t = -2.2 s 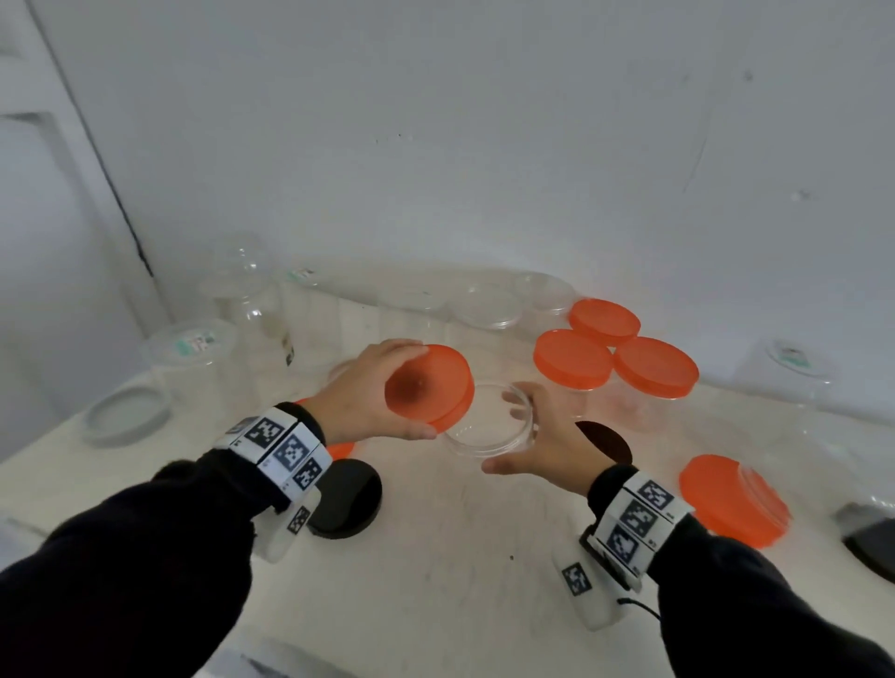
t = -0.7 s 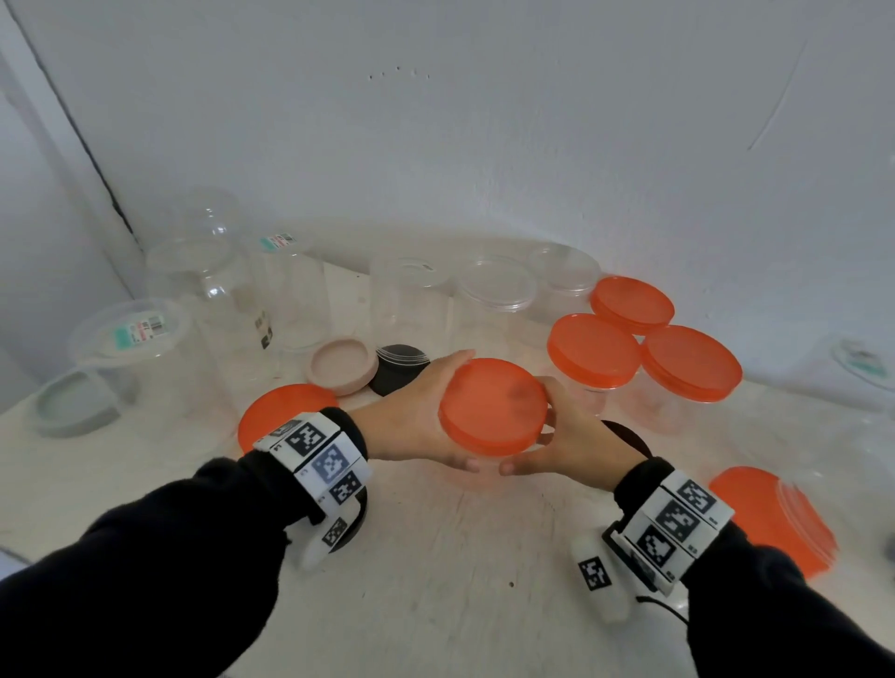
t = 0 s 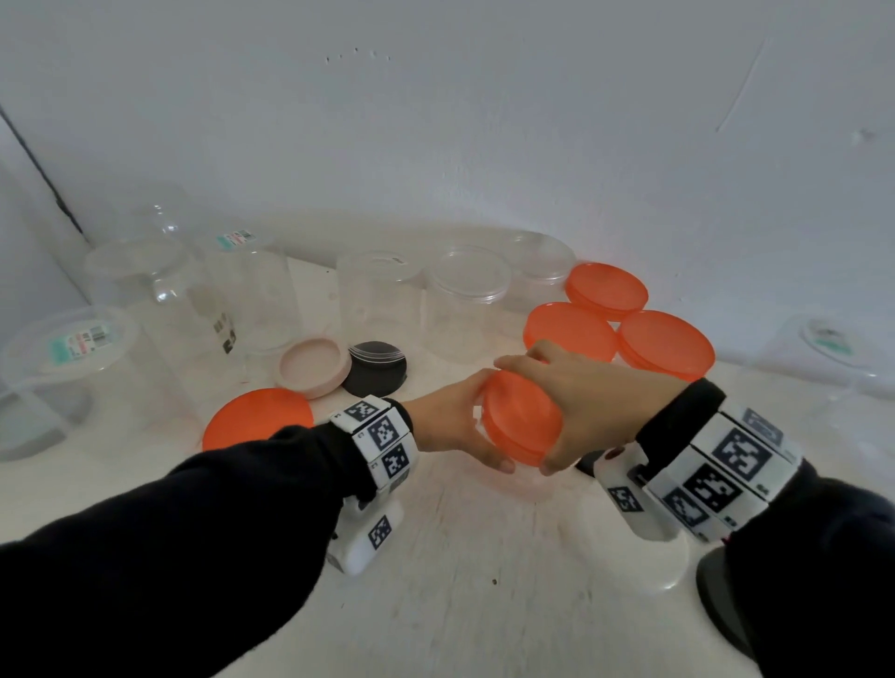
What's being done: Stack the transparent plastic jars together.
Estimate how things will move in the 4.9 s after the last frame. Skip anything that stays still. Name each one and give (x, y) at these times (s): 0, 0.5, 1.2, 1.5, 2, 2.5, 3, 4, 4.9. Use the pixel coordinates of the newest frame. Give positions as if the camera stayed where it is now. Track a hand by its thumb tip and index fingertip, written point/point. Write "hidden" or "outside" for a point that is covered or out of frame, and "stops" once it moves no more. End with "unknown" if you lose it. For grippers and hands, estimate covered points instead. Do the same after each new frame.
left hand: (519, 474)/(518, 381) (515, 465)/(527, 381) (515, 468)/(521, 384) (516, 470)/(522, 380) (512, 472)/(524, 383) (514, 472)/(524, 384) (511, 472)/(522, 385) (505, 469)/(521, 382) (502, 480)/(528, 395)
right hand: (539, 471)/(490, 357) (536, 477)/(479, 373) (534, 478)/(478, 376) (495, 455)/(503, 364) (511, 481)/(474, 383) (522, 488)/(474, 384) (537, 486)/(476, 391) (494, 460)/(504, 368) (511, 474)/(496, 374)

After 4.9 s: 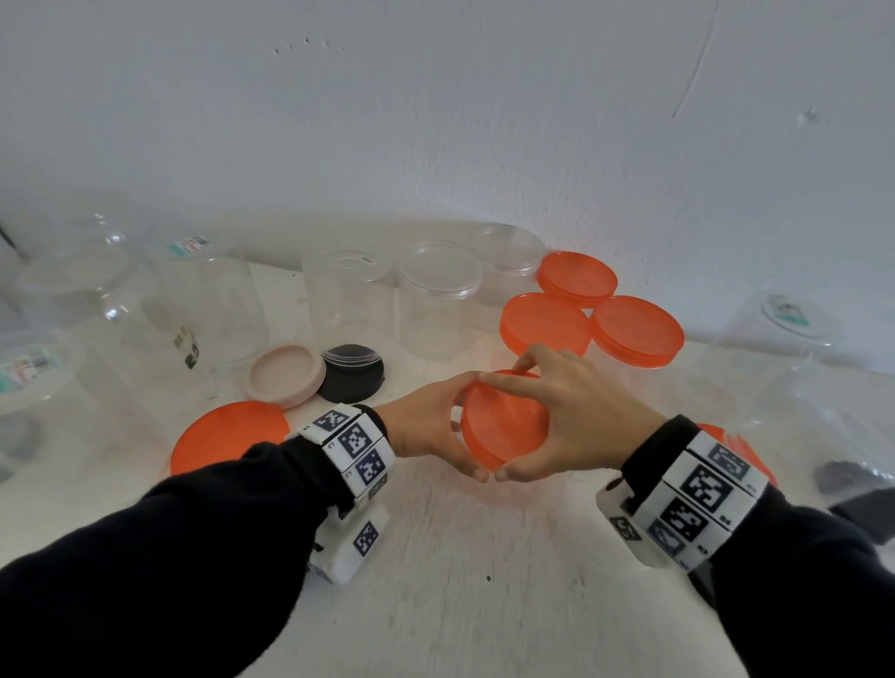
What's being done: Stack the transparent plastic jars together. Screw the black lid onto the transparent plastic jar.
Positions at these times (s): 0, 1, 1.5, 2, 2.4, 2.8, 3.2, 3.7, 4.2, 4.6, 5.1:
orange screw lid: (505, 421) (492, 375) (515, 375) (529, 388) stops
short transparent plastic jar: (503, 475) (486, 426) (506, 429) (511, 434) stops
black screw lid: (588, 438) (588, 438) (588, 438) (588, 438) (588, 438) (588, 438) (633, 451) (626, 453) (630, 457) (657, 421) (502, 366)
tall transparent plastic jar: (769, 344) (769, 344) (769, 344) (769, 344) (769, 344) (769, 344) (769, 344) (769, 344) (769, 344) (769, 344) (757, 330)
left hand: (490, 478)/(510, 390) (489, 418)/(470, 339) (503, 416)/(486, 337) (626, 488)/(619, 410) (639, 567)/(646, 471) (672, 597)/(694, 509) (635, 483)/(637, 424) (601, 459)/(632, 425) (618, 486)/(636, 419) (653, 472)/(665, 376) (518, 421)/(513, 326)
right hand: (500, 472)/(476, 371) (497, 419)/(494, 374) (568, 445)/(553, 393) (808, 563)/(802, 510) outside outside outside outside outside (820, 418)/(853, 363) (743, 339)/(777, 285)

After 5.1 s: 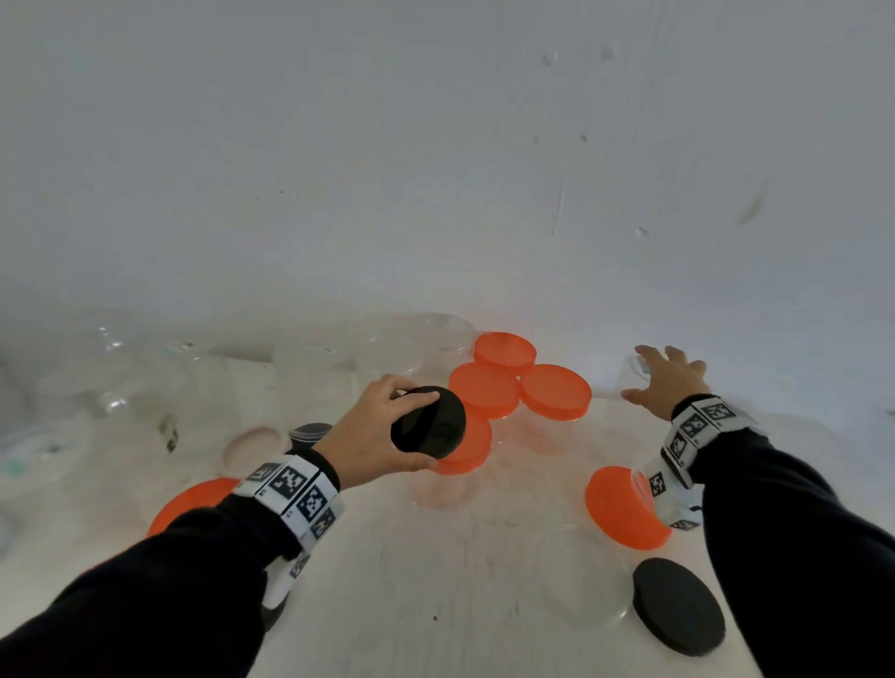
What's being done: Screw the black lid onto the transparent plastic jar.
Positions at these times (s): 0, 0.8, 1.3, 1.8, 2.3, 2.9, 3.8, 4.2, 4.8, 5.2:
black screw lid: (428, 422) (425, 415) (356, 423) (285, 449) (298, 467) (383, 469) (389, 473) (384, 475) stops
tall transparent plastic jar: (636, 383) (593, 342) (496, 379) (416, 451) (395, 507) (400, 531) (383, 547) stops
left hand: (440, 463)/(440, 392) (436, 456)/(435, 385) (365, 464)/(354, 395) (292, 493)/(272, 428) (302, 516)/(291, 442) (390, 513)/(389, 438) (399, 555)/(351, 422) (415, 536)/(383, 441) (408, 537)/(394, 454) (411, 543)/(396, 453)
right hand: (623, 390)/(642, 347) (627, 393)/(641, 330) (494, 446)/(547, 411) (401, 543)/(442, 472) (390, 590)/(418, 508) (386, 578)/(415, 496) (410, 554)/(435, 436) (383, 527)/(333, 439) (416, 514)/(326, 482) (403, 530)/(325, 478)

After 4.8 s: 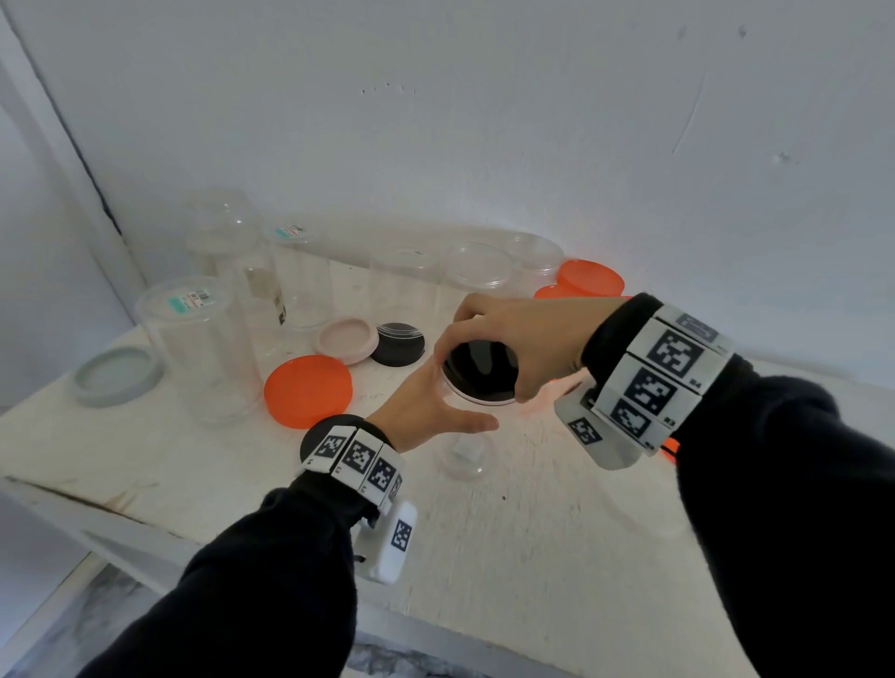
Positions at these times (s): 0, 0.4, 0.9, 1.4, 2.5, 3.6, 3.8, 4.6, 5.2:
right hand: (513, 398)/(433, 358) (502, 408)/(432, 355) (448, 390)/(457, 337) (473, 409)/(421, 352) (431, 388)/(458, 334) (429, 384)/(471, 341) (485, 425)/(428, 360) (454, 407)/(443, 347) (438, 390)/(458, 345)

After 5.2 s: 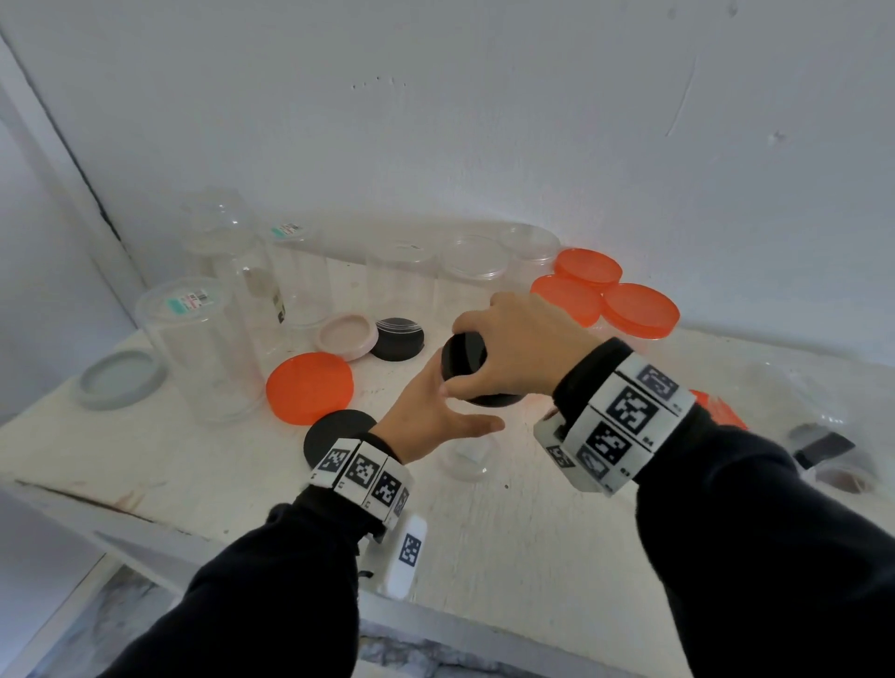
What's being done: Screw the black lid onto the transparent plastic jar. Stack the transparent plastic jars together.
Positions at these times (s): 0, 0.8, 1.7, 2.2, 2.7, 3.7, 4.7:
black screw lid: (475, 366) (480, 371) (478, 368) (533, 385) (799, 325) (813, 273) (738, 275)
tall transparent plastic jar: (473, 431) (472, 431) (472, 436) (507, 445) (712, 354) (761, 301) (719, 317)
left hand: (503, 418)/(482, 344) (508, 422)/(482, 346) (507, 421)/(492, 354) (549, 453)/(537, 366) (578, 321)/(569, 310) (583, 332)/(543, 325) (584, 332)/(546, 320)
right hand: (437, 380)/(456, 336) (467, 405)/(431, 339) (454, 393)/(450, 334) (501, 409)/(503, 348) (754, 340)/(800, 264) (799, 293)/(818, 234) (740, 294)/(744, 258)

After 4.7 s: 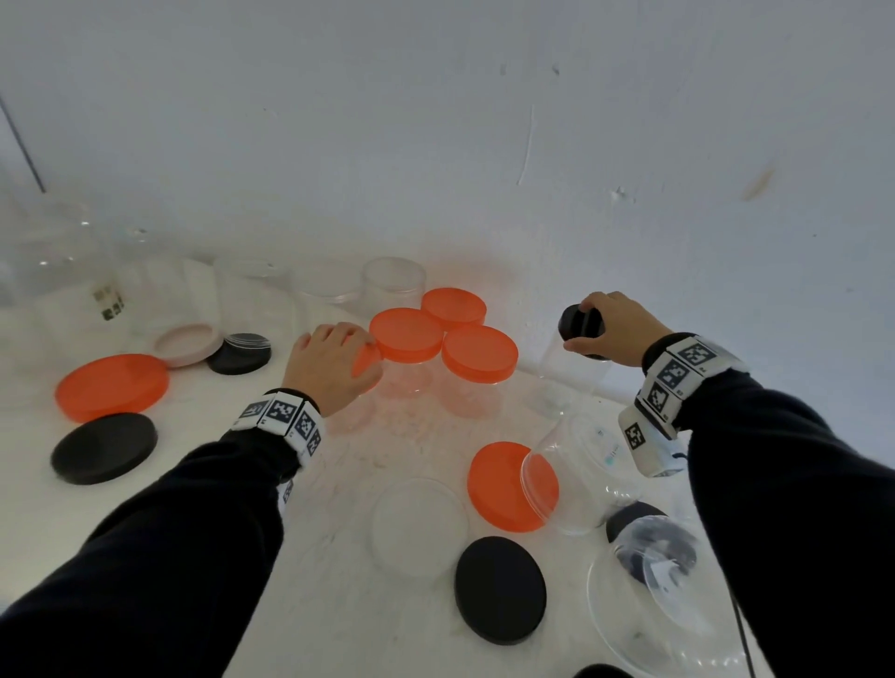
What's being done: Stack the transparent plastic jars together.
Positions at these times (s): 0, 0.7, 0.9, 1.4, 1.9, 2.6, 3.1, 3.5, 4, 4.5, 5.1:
orange screw lid: (512, 485) (512, 485) (512, 485) (512, 485) (512, 485) (517, 488) (491, 465) (493, 434) (528, 456) (579, 503) (632, 545)
short transparent plastic jar: (660, 594) (660, 594) (660, 594) (660, 594) (653, 598) (658, 603) (654, 597) (629, 560) (622, 566) (645, 577) (657, 598)
left hand: (381, 363)/(370, 349) (381, 363)/(368, 348) (378, 364)/(367, 347) (382, 361)/(368, 344) (505, 495)/(519, 437) (514, 534)/(537, 436) (486, 506)/(516, 420) (490, 477)/(509, 387) (530, 518)/(541, 398) (578, 573)/(597, 439) (626, 620)/(649, 490)
right hand: (564, 345)/(581, 310) (577, 339)/(582, 305) (606, 343)/(607, 315) (624, 591)/(624, 494) (615, 632)/(614, 506) (627, 635)/(623, 508) (623, 632)/(625, 514) (608, 606)/(676, 523) (611, 612)/(659, 532) (643, 658)/(692, 551) (631, 657)/(665, 534)

